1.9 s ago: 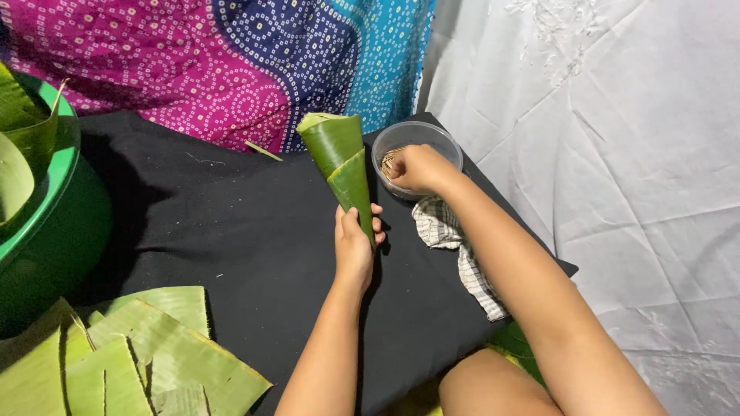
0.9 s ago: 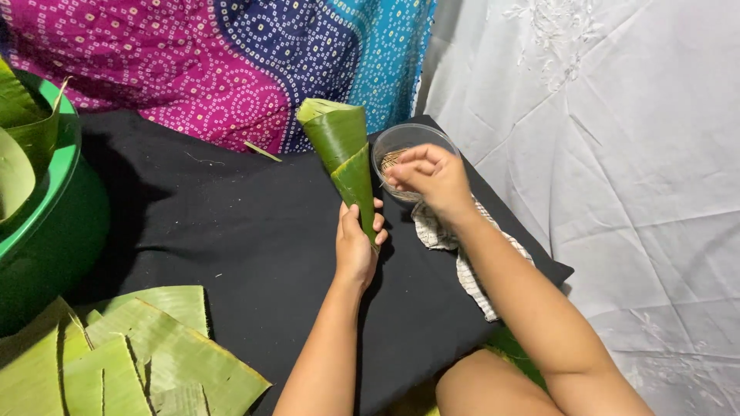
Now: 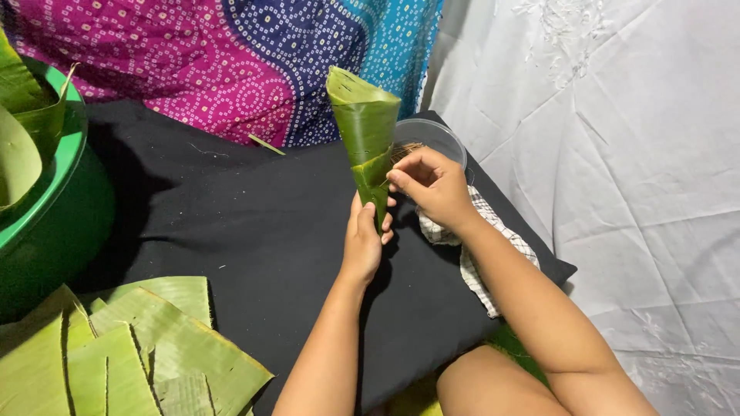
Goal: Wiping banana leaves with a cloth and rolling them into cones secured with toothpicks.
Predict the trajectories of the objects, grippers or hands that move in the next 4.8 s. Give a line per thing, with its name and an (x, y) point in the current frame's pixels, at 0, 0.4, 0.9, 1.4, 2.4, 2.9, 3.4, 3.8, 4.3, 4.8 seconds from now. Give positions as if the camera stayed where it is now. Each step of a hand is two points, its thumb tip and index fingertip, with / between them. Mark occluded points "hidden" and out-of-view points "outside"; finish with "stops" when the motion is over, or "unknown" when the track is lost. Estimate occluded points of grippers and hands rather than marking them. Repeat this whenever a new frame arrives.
rolled banana leaf cone: (367, 139) (372, 135) (376, 147) (384, 147) (389, 144) (371, 135) (397, 146) (404, 130) (323, 155) (308, 163)
left hand: (368, 203)/(375, 178) (371, 206)/(376, 177) (377, 211)/(382, 177) (380, 210)/(385, 178) (379, 211)/(390, 181) (383, 203)/(381, 186) (348, 190)/(395, 223) (396, 209)/(363, 183) (357, 205)/(338, 177) (339, 195)/(331, 188)
right hand: (392, 173)/(394, 165) (393, 171)/(396, 164) (396, 179)/(404, 152) (394, 189)/(394, 183) (397, 186)/(396, 181) (406, 170)/(404, 160) (381, 195)/(372, 157) (374, 181)/(408, 147) (372, 198)/(368, 181) (369, 216)/(376, 184)

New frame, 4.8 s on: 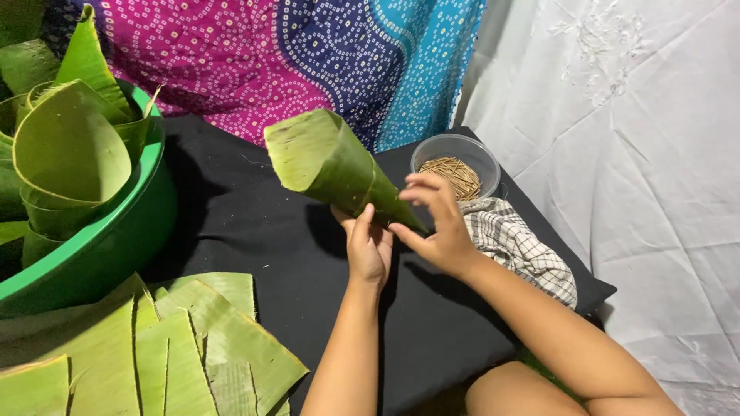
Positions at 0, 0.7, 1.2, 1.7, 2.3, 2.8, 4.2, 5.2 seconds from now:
rolled banana leaf cone: (338, 171) (344, 182) (340, 186) (336, 195) (343, 194) (370, 169) (189, 84) outside
left hand: (365, 202)/(358, 195) (383, 190)/(385, 215) (292, 209)/(318, 184) (294, 212)/(322, 189) (347, 201)/(347, 197) (371, 218)/(340, 186) (128, 241)/(98, 208) outside
right hand: (393, 223)/(401, 192) (407, 233)/(399, 197) (432, 210)/(410, 206) (416, 217)/(412, 197) (413, 240)/(410, 233) (416, 223)/(412, 193) (224, 75)/(238, 89) outside

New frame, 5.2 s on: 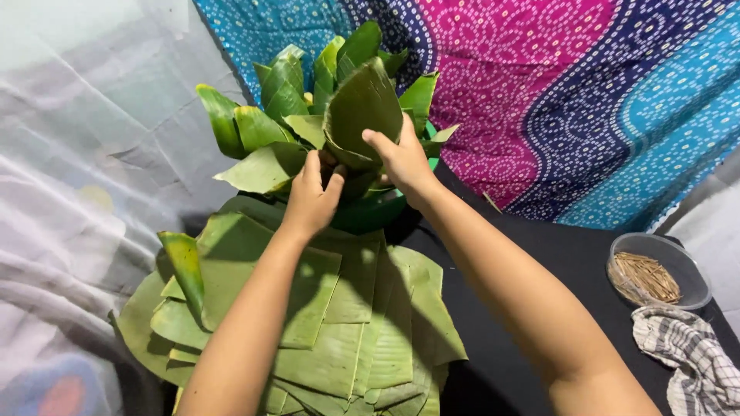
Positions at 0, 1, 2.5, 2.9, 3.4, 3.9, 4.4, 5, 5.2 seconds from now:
rolled banana leaf cone: (363, 118) (342, 167) stops
rectangular banana leaf piece: hidden (393, 298) (550, 341) (544, 347) (537, 344) (556, 343) (518, 342) (536, 346) (549, 345)
white checkered cloth: (688, 358) (688, 358) (688, 358) (700, 406) (706, 388) (509, 351) (625, 390) (633, 402) outside
left hand: (343, 175)/(333, 163) (352, 338)/(326, 287) (402, 319)/(404, 312) (488, 389)/(499, 351) (477, 356)/(476, 341) (463, 383)/(444, 346) (467, 378)/(446, 346) (477, 378)/(466, 348) (474, 410)/(490, 374)
right hand: (367, 133)/(383, 116) (400, 273)/(404, 269) (642, 339)/(629, 316) (677, 376)/(691, 326) (698, 343)/(695, 307) (481, 329)/(473, 297) (617, 356)/(610, 330) (587, 370)/(576, 345) (723, 389)/(707, 355)

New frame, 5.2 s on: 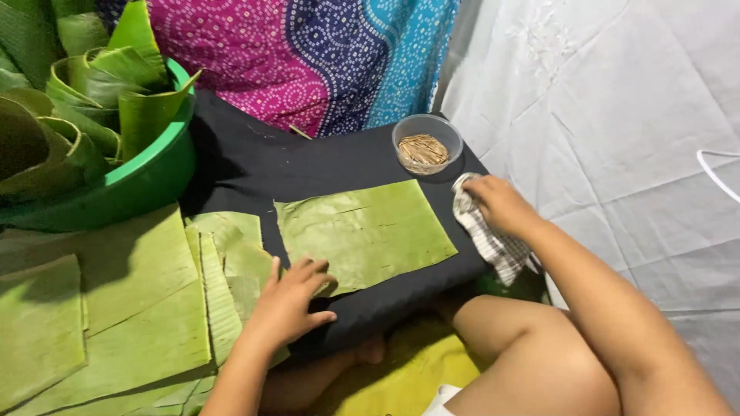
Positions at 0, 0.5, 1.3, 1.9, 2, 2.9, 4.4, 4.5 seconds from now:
rectangular banana leaf piece: (364, 235) (348, 236) (376, 277) (391, 247) (393, 247) (369, 256) (358, 244) (361, 253)
white checkered cloth: (488, 231) (481, 206) (478, 212) (340, 287) (344, 287) (488, 200) stops
left hand: (328, 321)/(329, 285) (303, 259)/(305, 244) (329, 314)/(306, 277) (311, 300)/(300, 261) (315, 304)/(302, 263) (333, 320)/(342, 296) (326, 309)/(329, 290) (310, 298)/(324, 283)
right hand: (479, 204)/(465, 185) (433, 249)/(413, 240) (456, 211)/(454, 190) (319, 288)/(308, 258) (318, 285)/(309, 256) (456, 254)/(452, 264) (406, 194)/(398, 190) (378, 214)/(383, 213)

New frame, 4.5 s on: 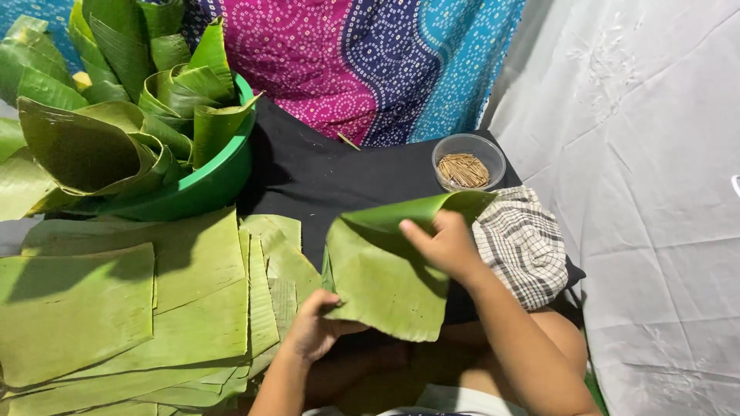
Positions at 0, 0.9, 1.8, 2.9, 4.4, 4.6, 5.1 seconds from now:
rectangular banana leaf piece: (387, 263) (401, 287) (396, 248) (403, 242) (401, 162) stops
left hand: (336, 299)/(350, 287) (372, 335)/(389, 290) (380, 307)/(354, 261) (381, 267)/(389, 280) (392, 182)/(407, 179) (392, 186)/(409, 184) (392, 184)/(411, 184)
right hand: (408, 231)/(413, 229) (416, 311)/(407, 309) (395, 272)/(401, 245) (411, 279)/(400, 229) (445, 171)/(443, 165) stops

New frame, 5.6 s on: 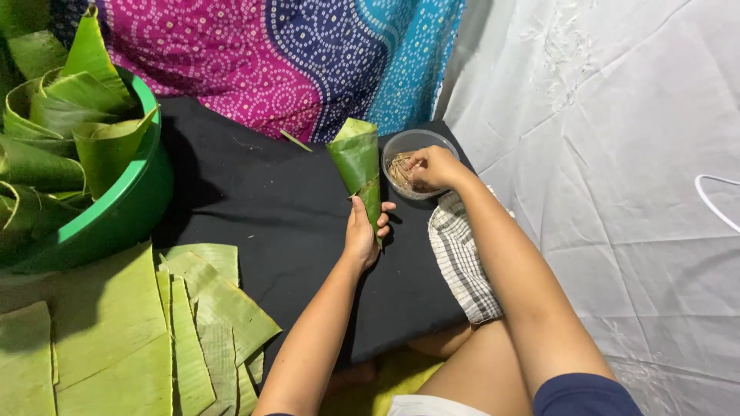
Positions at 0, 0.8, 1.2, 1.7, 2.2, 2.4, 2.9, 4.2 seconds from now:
rectangular banana leaf piece: (360, 171) (319, 219) (281, 244) (294, 243) (293, 245) (292, 245) (287, 249) (331, 258)
wooden toothpick: (408, 173) (341, 250) (302, 283) (315, 282) (303, 294) (301, 296) (301, 298) hidden
left hand: (347, 195)/(372, 190) (292, 250)/(338, 253) (257, 283)/(304, 276) (271, 286)/(311, 285) (273, 288)/(314, 295) (272, 287)/(314, 300) (270, 288)/(311, 311) (311, 320)/(281, 272)
right hand: (414, 177)/(411, 172) (357, 237)/(361, 227) (316, 272)/(318, 265) (323, 272)/(322, 270) (311, 282)/(311, 284) (309, 285)/(308, 286) (306, 296)/(305, 293) (343, 273)/(342, 253)

